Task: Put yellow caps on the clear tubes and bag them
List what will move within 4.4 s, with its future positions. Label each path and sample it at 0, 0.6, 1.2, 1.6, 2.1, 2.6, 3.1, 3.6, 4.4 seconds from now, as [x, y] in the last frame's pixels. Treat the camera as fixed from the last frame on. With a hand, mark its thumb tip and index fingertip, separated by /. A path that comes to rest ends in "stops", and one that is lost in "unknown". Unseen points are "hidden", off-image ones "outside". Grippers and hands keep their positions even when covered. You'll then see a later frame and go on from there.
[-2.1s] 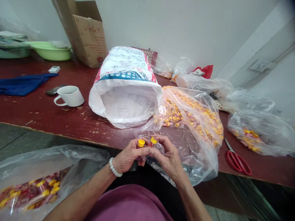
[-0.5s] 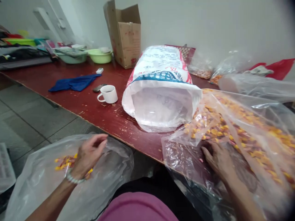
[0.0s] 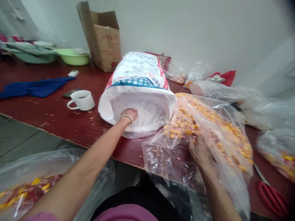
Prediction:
clear tube with yellow cap: hidden hidden hidden [157, 169] [158, 171] [151, 165] [154, 163] [166, 176] [149, 169]
yellow cap with red-patterned insert: hidden hidden hidden hidden hidden hidden hidden [175, 160] [154, 172]
left hand: [137, 111]/[133, 113] [133, 118]/[131, 116] [131, 118]/[129, 113] [154, 170]/[157, 161] [160, 178]/[163, 168] [155, 174]/[154, 164] [159, 171]/[157, 164] [174, 189]/[173, 176] [162, 181]/[163, 173]
right hand: [190, 138]/[190, 134] [191, 140]/[190, 139] [198, 155]/[192, 150] [171, 162]/[169, 152] [149, 183]/[159, 156] [182, 150]/[179, 149] [173, 137]/[171, 135] [177, 162]/[176, 154] [144, 187]/[149, 160]

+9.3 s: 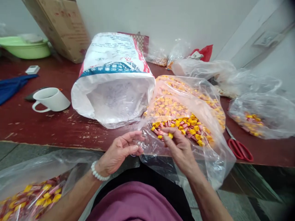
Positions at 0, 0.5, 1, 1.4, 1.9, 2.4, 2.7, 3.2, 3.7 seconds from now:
clear tube with yellow cap: [137, 146] [147, 156] [119, 139] [119, 109] [114, 119] [144, 155] [145, 157] [147, 156] [144, 151]
clear tube with yellow cap: hidden hidden hidden hidden hidden hidden [164, 152] [155, 156] [153, 153]
left hand: [141, 147]/[143, 133] [144, 150]/[151, 149] [121, 129]/[125, 131] [118, 110]/[123, 109] [124, 122]/[123, 114] [155, 163]/[155, 153] [156, 168]/[156, 157] [158, 167]/[155, 162] [155, 161]/[154, 158]
right hand: [166, 136]/[163, 131] [152, 163]/[154, 147] [172, 143]/[173, 135] [184, 141]/[181, 138] [181, 142]/[183, 132] [170, 149]/[168, 143] [166, 153]/[163, 147] [147, 176]/[157, 150] [147, 170]/[154, 150]

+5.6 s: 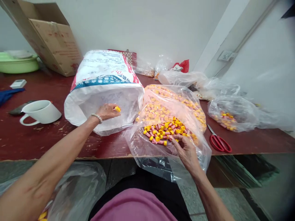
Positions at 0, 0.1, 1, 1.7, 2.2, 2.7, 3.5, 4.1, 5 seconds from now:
clear tube with yellow cap: [117, 109] [117, 112] [125, 150] [115, 162] [35, 205] hidden hidden hidden hidden
clear tube with yellow cap: [119, 110] [120, 113] [131, 151] [119, 162] [41, 201] hidden hidden hidden hidden
clear tube with yellow cap: hidden hidden [138, 152] [124, 164] hidden hidden hidden hidden hidden
right hand: [172, 140]/[172, 138] [166, 136]/[165, 133] [130, 167]/[138, 141] [120, 181]/[119, 157] [131, 163]/[132, 144] [163, 142]/[165, 135] [168, 143]/[168, 140] [168, 143]/[171, 139] [151, 144]/[153, 136]

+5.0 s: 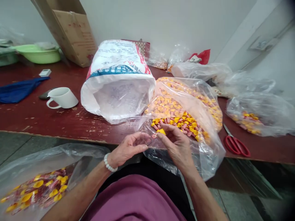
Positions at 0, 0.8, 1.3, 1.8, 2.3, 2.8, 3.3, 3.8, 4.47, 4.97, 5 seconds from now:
clear tube with yellow cap: [147, 141] [145, 141] [153, 144] [149, 147] [143, 142] [127, 136] [138, 117] [124, 129] [124, 145] [104, 163] [100, 162]
clear tube with yellow cap: hidden hidden [163, 137] [153, 145] [149, 144] [135, 135] [140, 117] [132, 128] [130, 144] [110, 159] [107, 159]
clear tube with yellow cap: hidden hidden hidden hidden hidden hidden hidden [157, 125] [138, 145] [115, 160] [113, 158]
left hand: [147, 146]/[150, 138] [148, 145]/[148, 139] [156, 150]/[157, 143] [156, 155]/[156, 153] [154, 152]/[152, 146] [142, 140]/[141, 136] [139, 119]/[140, 118] [137, 133]/[137, 128] [138, 147]/[141, 144] [115, 162]/[118, 155] [111, 162]/[114, 155]
right hand: [160, 134]/[162, 127] [170, 137]/[170, 135] [165, 138]/[164, 135] [156, 146]/[154, 135] [146, 155]/[147, 140] [166, 137]/[165, 130] [168, 134]/[165, 131] [159, 126]/[160, 124] [133, 159]/[140, 140] [113, 177]/[112, 150] [112, 179]/[113, 148]

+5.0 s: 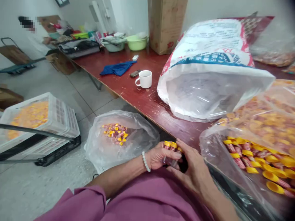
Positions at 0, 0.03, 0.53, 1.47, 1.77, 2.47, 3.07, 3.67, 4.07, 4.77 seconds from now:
clear tube with yellow cap: [166, 148] [162, 144] [107, 126] hidden hidden hidden hidden hidden hidden hidden
clear tube with yellow cap: [172, 149] [168, 146] [109, 126] hidden hidden hidden hidden hidden hidden hidden
clear tube with yellow cap: hidden hidden hidden hidden hidden [207, 116] [222, 149] [225, 154] [250, 178] [247, 174]
yellow cap with red-patterned insert: hidden hidden hidden hidden hidden hidden hidden hidden outside [293, 196]
left hand: [180, 155]/[180, 150] [174, 152]/[174, 146] [112, 128]/[109, 127] [196, 109]/[198, 109] [195, 108]/[194, 101] [203, 118]/[213, 119] [224, 154]/[226, 148] [234, 158]/[231, 153] [259, 189]/[254, 175] [280, 212]/[266, 195]
right hand: [171, 166]/[179, 142] [170, 167]/[180, 141] [193, 162]/[196, 146] [287, 191]/[281, 184] [279, 186]/[275, 180] outside/[293, 179] [244, 148]/[243, 146] [278, 185]/[286, 182] outside [278, 191]/[294, 179]

